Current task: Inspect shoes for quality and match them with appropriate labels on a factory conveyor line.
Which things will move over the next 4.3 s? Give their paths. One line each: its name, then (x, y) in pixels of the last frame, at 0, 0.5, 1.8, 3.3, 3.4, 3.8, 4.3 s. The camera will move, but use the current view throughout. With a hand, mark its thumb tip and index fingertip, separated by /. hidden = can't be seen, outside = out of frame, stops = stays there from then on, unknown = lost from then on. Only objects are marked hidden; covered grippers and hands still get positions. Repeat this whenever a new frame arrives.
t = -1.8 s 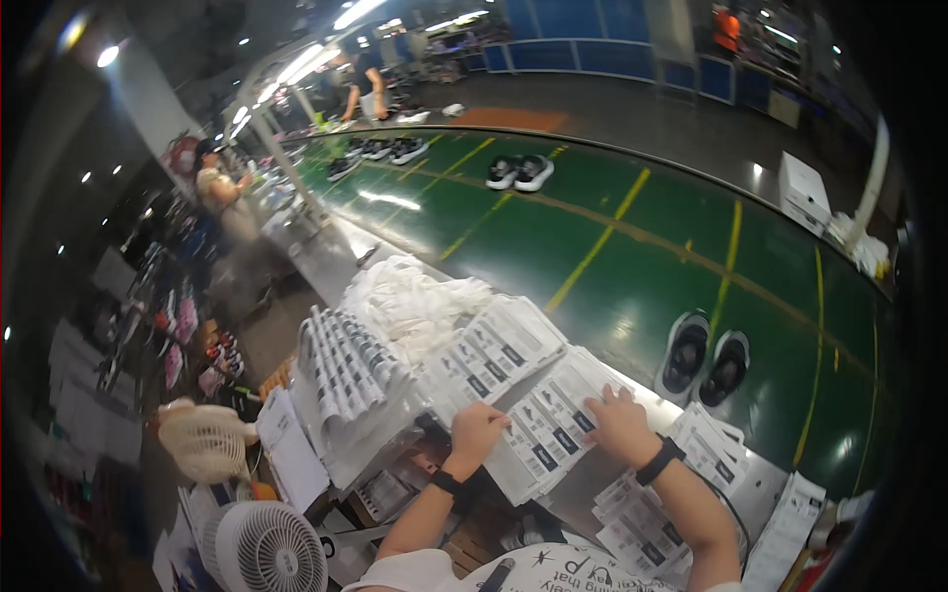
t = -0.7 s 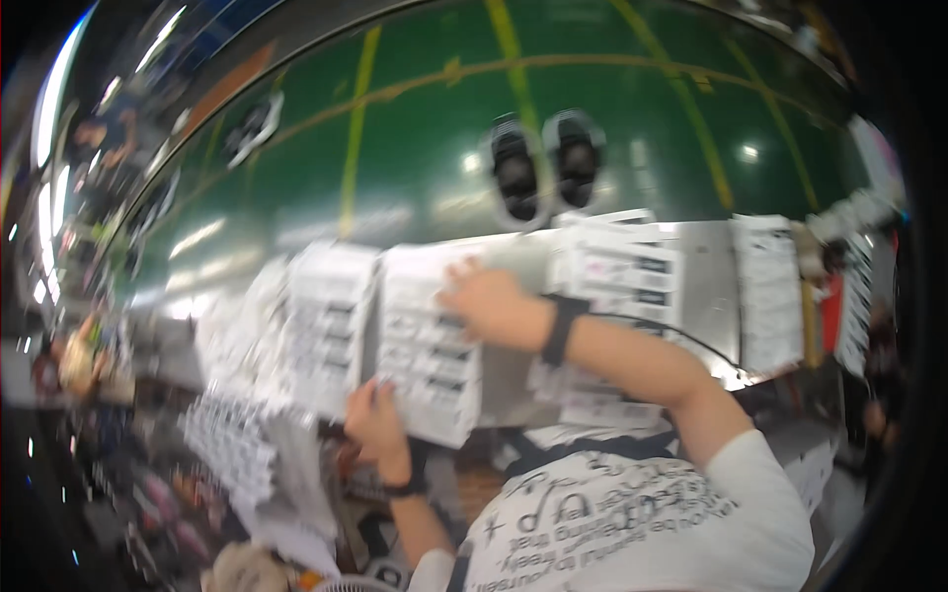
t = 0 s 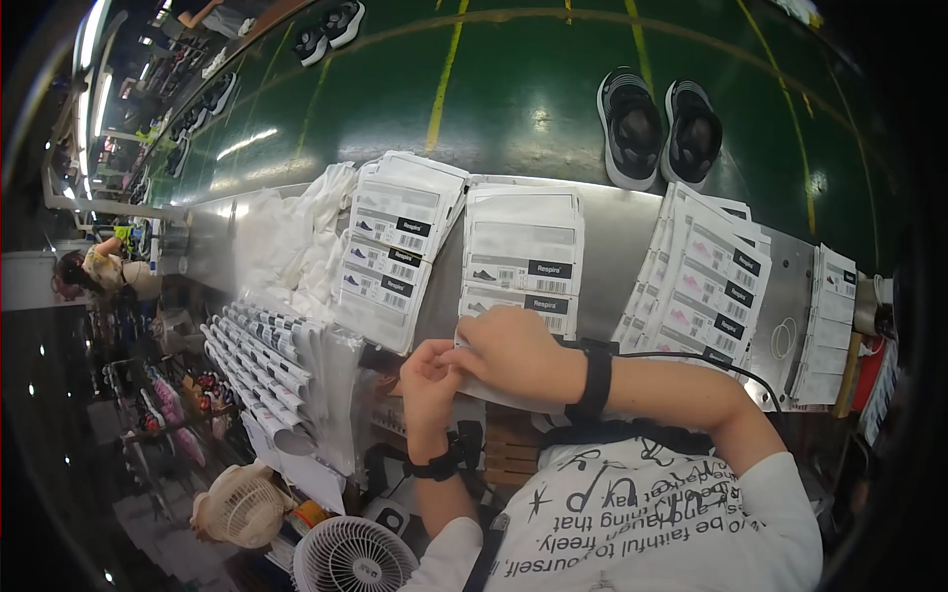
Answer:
white shoe label sticker: (489, 343) (494, 331) (586, 315) (728, 111) stops
left hand: (464, 359)/(459, 344) (472, 357)/(466, 337) (503, 351)/(548, 317) (660, 279)/(622, 240) (641, 314)/(599, 278) (489, 558)/(452, 577) (556, 531)/(526, 550)
right hand: (456, 358)/(473, 346) (479, 317)/(495, 318) (637, 310)/(643, 283) (790, 462)/(783, 450) (792, 463)/(785, 451) (757, 412)/(761, 415) (744, 434)/(752, 436)

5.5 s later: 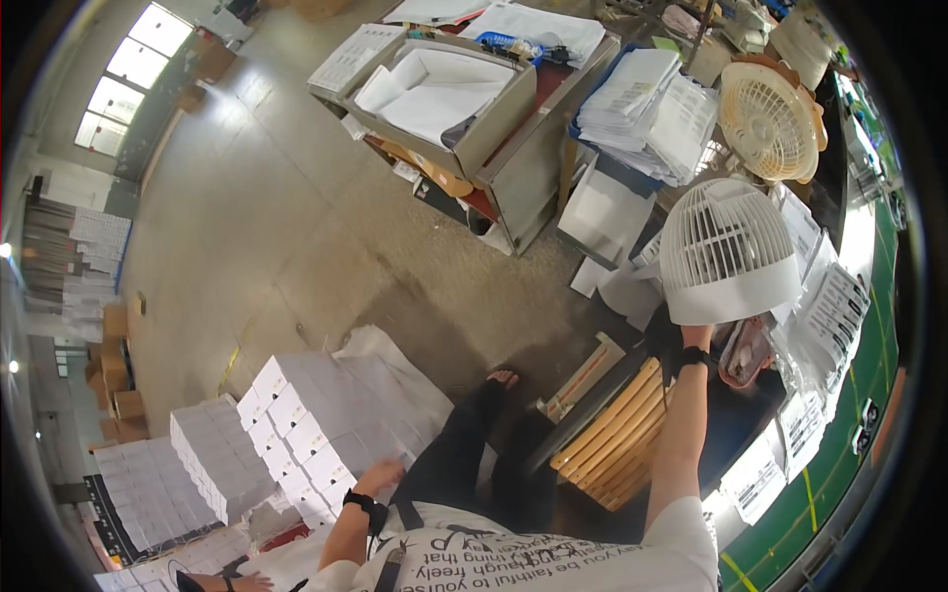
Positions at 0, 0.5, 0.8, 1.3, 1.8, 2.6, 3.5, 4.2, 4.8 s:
left hand: (400, 468)/(401, 466) (390, 458)/(393, 457) (389, 457)/(389, 460) (380, 452)/(380, 452) (381, 455)/(379, 455) (380, 457)/(378, 457) (389, 437)/(392, 436) outside (166, 331)/(170, 313)
right hand: (684, 302)/(680, 295) (696, 289)/(690, 280) (689, 296)/(690, 288) (689, 288)/(696, 279) (691, 285)/(699, 280) (696, 287)/(701, 276) (657, 356)/(660, 356) (501, 480)/(509, 460) (419, 325)/(424, 328)

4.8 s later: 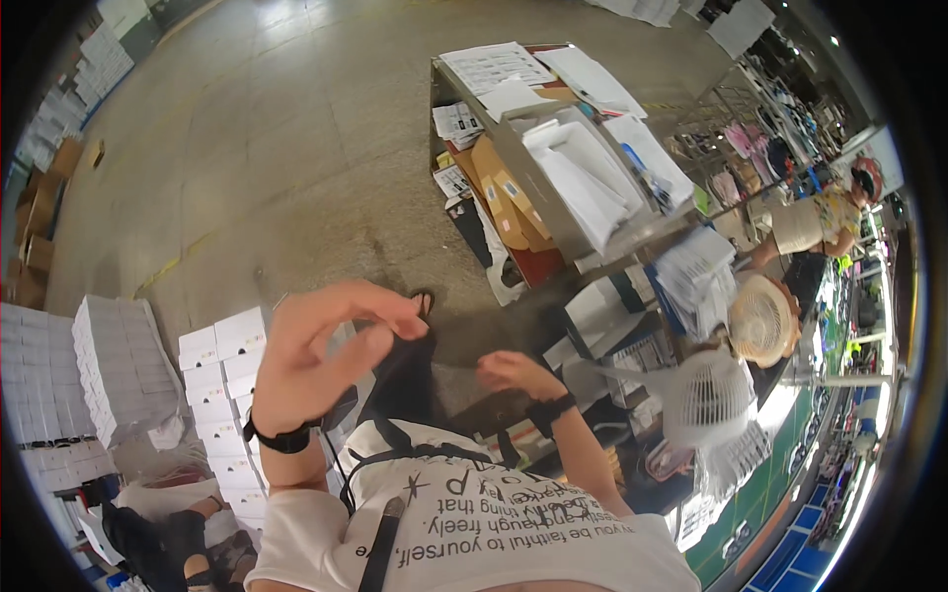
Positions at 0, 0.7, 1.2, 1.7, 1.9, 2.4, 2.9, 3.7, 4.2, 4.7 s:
brown cardboard box with hinged lid: hidden hidden hidden (431, 227) (394, 209) (508, 144) (616, 177) (598, 199) (617, 160) (668, 108)
left hand: (391, 336)/(410, 311) (369, 257)/(366, 255) (371, 245)/(369, 246) (343, 204)/(340, 225) (301, 213)/(297, 221) (343, 117)/(341, 107) (451, 112)/(447, 120) (486, 163)/(483, 176) (518, 89)/(513, 90) outside
right hand: (489, 364)/(482, 364) (553, 277)/(550, 275) (527, 287)/(534, 288) (483, 279)/(491, 286) (441, 253)/(454, 259) (546, 250)/(573, 258) (665, 256)/(655, 262) (653, 340)/(633, 341) (638, 280)/(636, 280) (744, 205)/(774, 212)

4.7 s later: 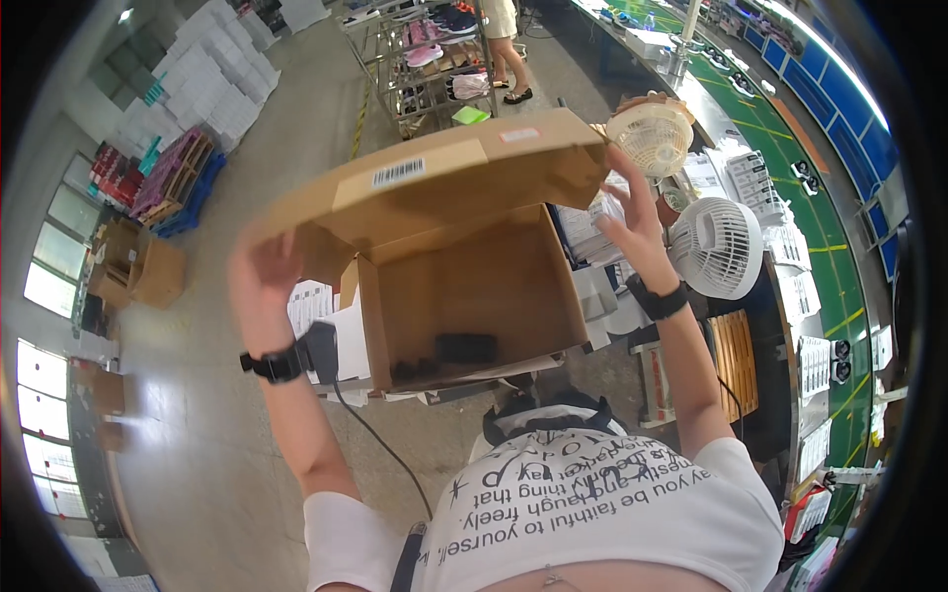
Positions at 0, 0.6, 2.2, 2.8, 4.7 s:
brown cardboard box with hinged lid: (452, 266) (441, 244) hidden hidden (461, 304)
left hand: (254, 220)/(261, 227) (251, 165)/(278, 173) (765, 449)/(762, 449) (740, 497)/(738, 490) (694, 488)/(738, 469)
right hand: (605, 216)/(614, 153) (543, 299)/(563, 267) (755, 465)/(779, 459) (761, 505)/(768, 508) (769, 410)/(776, 402)

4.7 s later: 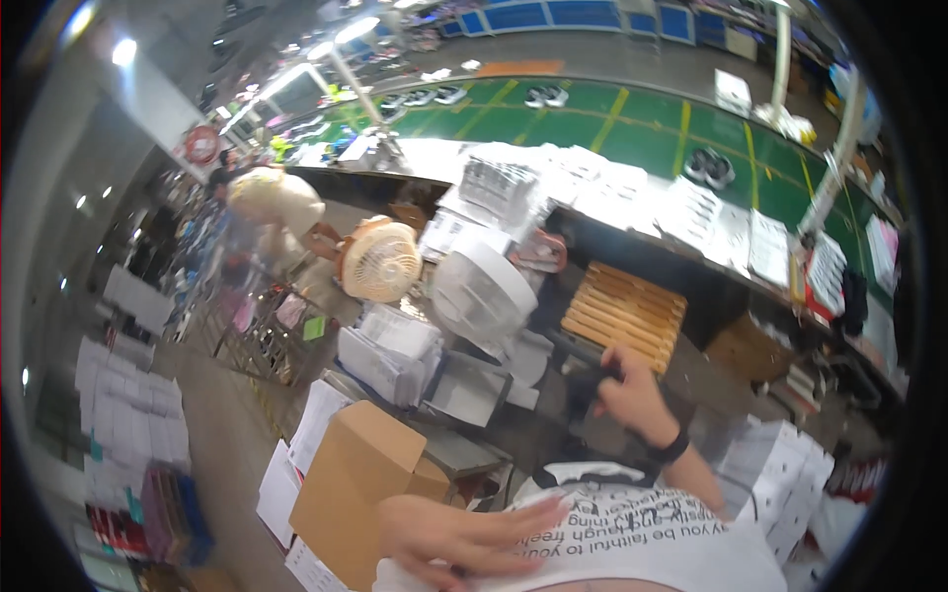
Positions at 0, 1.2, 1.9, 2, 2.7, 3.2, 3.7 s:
left hand: (490, 553)/(544, 506) (623, 443)/(618, 434) (658, 366)/(677, 344) (704, 391)/(729, 367) unknown
right hand: (602, 386)/(604, 371) (649, 413)/(645, 425) unknown

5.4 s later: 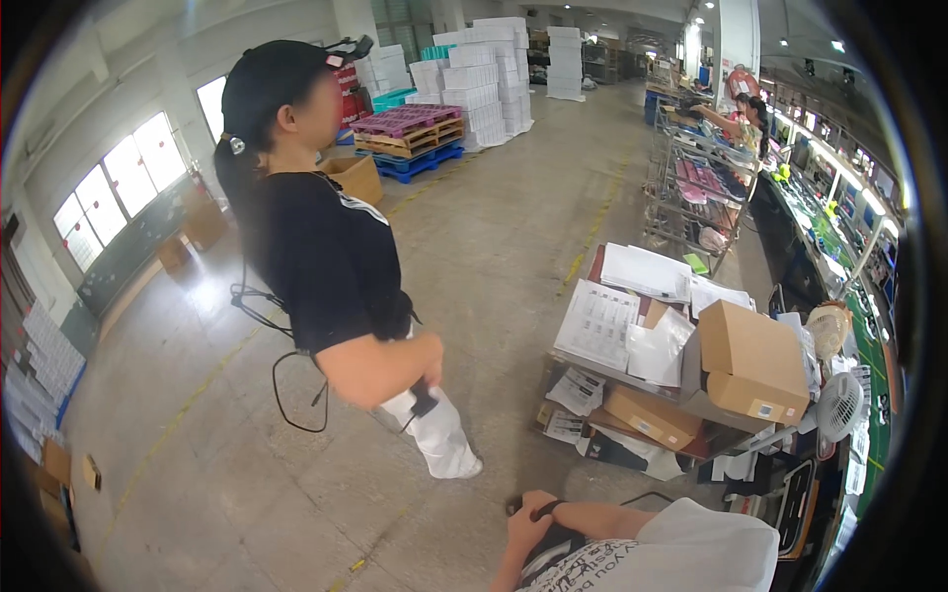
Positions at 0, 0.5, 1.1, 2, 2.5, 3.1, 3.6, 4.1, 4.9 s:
left hand: (552, 514)/(540, 512) (466, 472)/(462, 468) (427, 474)/(435, 477) (404, 472)/(415, 480) (379, 460)/(386, 467) (384, 464)/(384, 466) (381, 473)/(387, 474) (369, 479)/(372, 476) (335, 490)/(348, 491)
right hand: (521, 510)/(527, 510) (448, 473)/(452, 468) (423, 484)/(436, 480) (424, 489)/(430, 483) (388, 472)/(394, 467) (393, 468)/(402, 468) (403, 478)/(412, 479) (387, 471)/(393, 472) (335, 501)/(344, 501)

